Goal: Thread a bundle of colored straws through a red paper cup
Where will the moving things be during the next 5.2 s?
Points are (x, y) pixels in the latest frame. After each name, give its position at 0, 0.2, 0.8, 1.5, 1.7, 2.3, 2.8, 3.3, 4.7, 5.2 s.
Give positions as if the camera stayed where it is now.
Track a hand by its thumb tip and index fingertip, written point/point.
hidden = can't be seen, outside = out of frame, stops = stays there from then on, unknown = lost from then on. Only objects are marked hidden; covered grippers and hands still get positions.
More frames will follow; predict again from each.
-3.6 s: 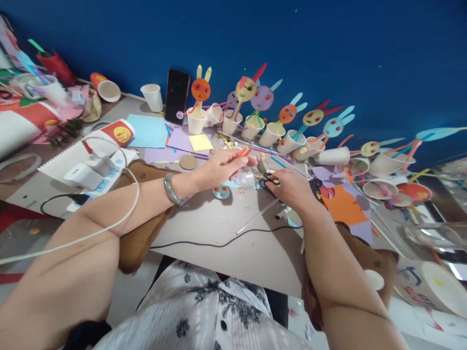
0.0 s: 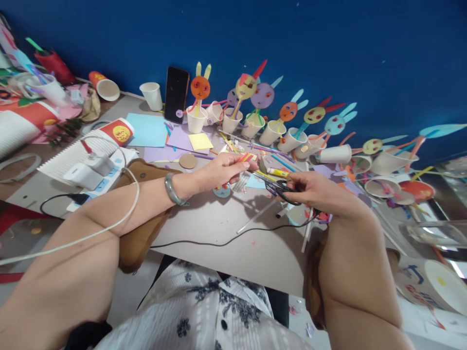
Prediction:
bundle of colored straws: (243, 159) (242, 158) (242, 157) (245, 160) (245, 161) (247, 162) (249, 168) (247, 165) (245, 160) (245, 159)
black-handled scissors: hidden (274, 184) (272, 179) (267, 183) (265, 185) (260, 187) stops
left hand: (251, 164)/(258, 171) (251, 162)/(257, 169) (250, 161)/(258, 167) (253, 166)/(261, 172) (253, 167)/(261, 172) (258, 169)/(262, 175) (259, 175)/(262, 183) (261, 171)/(263, 178) (256, 165)/(260, 172) (254, 165)/(259, 173)

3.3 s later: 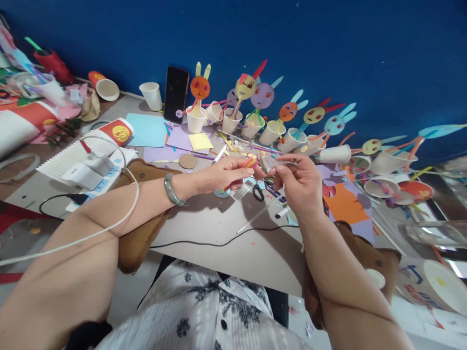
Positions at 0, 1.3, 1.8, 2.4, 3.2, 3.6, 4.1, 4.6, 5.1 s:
bundle of colored straws: (247, 165) (245, 160) (245, 159) (244, 159) (249, 168) (246, 163) (247, 166) (251, 171) (251, 174)
roll of clear tape: (243, 189) (241, 185) (240, 185) (241, 185) (242, 189) (242, 186) (249, 180) (263, 175) (267, 178)
left hand: (260, 171)/(262, 178) (255, 165)/(259, 172) (253, 165)/(258, 173) (256, 164)/(259, 171) (257, 171)/(262, 177) (253, 167)/(257, 175) (250, 168)/(251, 178) (257, 176)/(254, 187) (258, 178)/(254, 190)
right hand: (273, 164)/(276, 164) (275, 187)/(280, 188) (298, 237)/(304, 242) (269, 213)/(266, 207) (253, 180)/(251, 186) (249, 175)/(253, 180) (261, 172)/(260, 179) (270, 167)/(271, 175) (291, 151)/(290, 164)

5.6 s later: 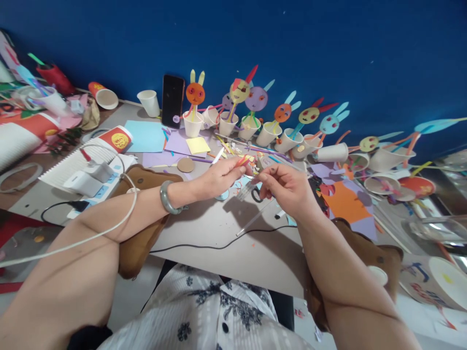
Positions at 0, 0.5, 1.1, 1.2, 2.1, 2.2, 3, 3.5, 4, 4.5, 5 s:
bundle of colored straws: (242, 163) (241, 172) (234, 163) (234, 162) (231, 160) (230, 159) (232, 152) (230, 154) (231, 154) (239, 164) (239, 165)
roll of clear tape: (248, 189) (237, 193) (242, 178) (243, 179) (243, 176) (242, 176) (242, 171) (250, 182) (238, 187) (242, 192) (245, 198)
left hand: (247, 167)/(249, 176) (256, 183)/(244, 185) (249, 167)/(239, 173) (247, 168)/(240, 173) (253, 163)/(241, 169) (250, 163)/(239, 167) (258, 158)/(241, 165) (255, 155)/(238, 162) (248, 157)/(239, 163) (256, 170)/(246, 176) (256, 172)/(247, 178)
right hand: (256, 173)/(256, 180) (251, 180)/(254, 186) (244, 183)/(257, 186) (239, 185)/(260, 181) (238, 186)/(245, 165) (238, 186)/(246, 166) (249, 185)/(260, 167) (240, 187)/(253, 175) (229, 197)/(246, 177) (249, 182)/(247, 180) (251, 178)/(252, 184)

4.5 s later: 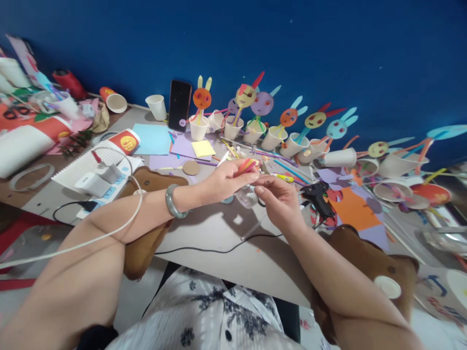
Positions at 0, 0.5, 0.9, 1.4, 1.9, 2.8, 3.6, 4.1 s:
bundle of colored straws: (245, 168) (245, 169) (246, 168) (258, 186) (259, 190) (262, 193) stops
roll of clear tape: (247, 196) (250, 202) (274, 205) (279, 200) (280, 205) (280, 207) (283, 210) (283, 212)
left hand: (262, 175)/(252, 181) (262, 177)/(253, 182) (252, 175)/(258, 178) (263, 189)/(262, 199) (268, 192)/(264, 204) (273, 196)/(268, 210) (275, 199)/(267, 212) (278, 197)/(265, 210)
right hand: (255, 187)/(253, 184) (257, 182)/(258, 188) (266, 176)/(274, 183) (265, 178)/(266, 178) (261, 183)/(264, 184) (259, 185)/(260, 185) (260, 191)/(260, 191) (266, 192)/(263, 192)

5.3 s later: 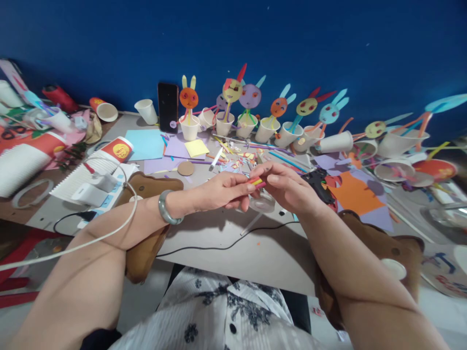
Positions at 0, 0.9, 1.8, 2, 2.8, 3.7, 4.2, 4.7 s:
bundle of colored straws: (253, 183) (250, 184) (246, 165) (246, 163) (244, 164) (243, 163) (237, 158) (237, 160)
roll of clear tape: (262, 200) (257, 200) (249, 184) (253, 178) (253, 177) (256, 180) (266, 177) (263, 185)
left hand: (263, 186)/(257, 198) (257, 183)/(244, 201) (258, 164)/(247, 181) (255, 162)/(247, 177) (253, 164)/(246, 179) (251, 164)/(245, 176) (245, 155)/(241, 169) (245, 161)/(240, 174)
right hand: (265, 176)/(254, 177) (246, 184)/(255, 181) (246, 181)/(245, 180) (249, 178)/(250, 158) (250, 179)/(244, 158) (249, 182)/(251, 174) (254, 175)/(266, 183) (253, 185)/(262, 192)

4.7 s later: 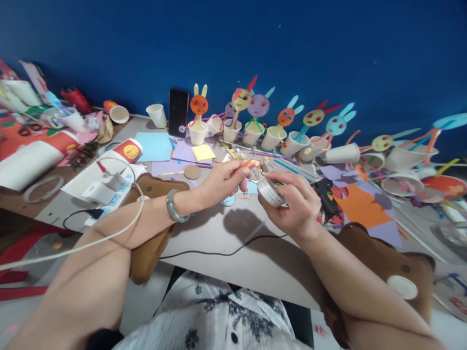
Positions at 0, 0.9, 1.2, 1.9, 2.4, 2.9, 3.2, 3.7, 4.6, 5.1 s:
bundle of colored straws: (245, 166) (245, 193) (247, 201) (258, 204) (262, 196) (264, 199) (264, 197) (262, 182) (261, 184) (259, 179)
roll of clear tape: (271, 193) (265, 192) (264, 189) (262, 186) (261, 176) (263, 177) (259, 179) (267, 193) (260, 198) (255, 192)
left hand: (253, 167)/(247, 181) (246, 194)/(243, 202) (250, 201)/(248, 207) (259, 206)/(250, 220) (278, 196)/(256, 218) (274, 200)/(268, 219) (272, 198)/(267, 216) (277, 184)/(267, 201) (277, 189)/(266, 203) (272, 183)/(267, 193)
right hand: (260, 191)/(269, 199) (255, 192)/(264, 195) (255, 190)/(265, 195) (280, 169)/(274, 174) (265, 190)/(268, 159) (255, 203)/(264, 159) (255, 200)/(261, 169) (249, 199)/(254, 177) (252, 202)/(244, 185) (263, 177)/(259, 169)

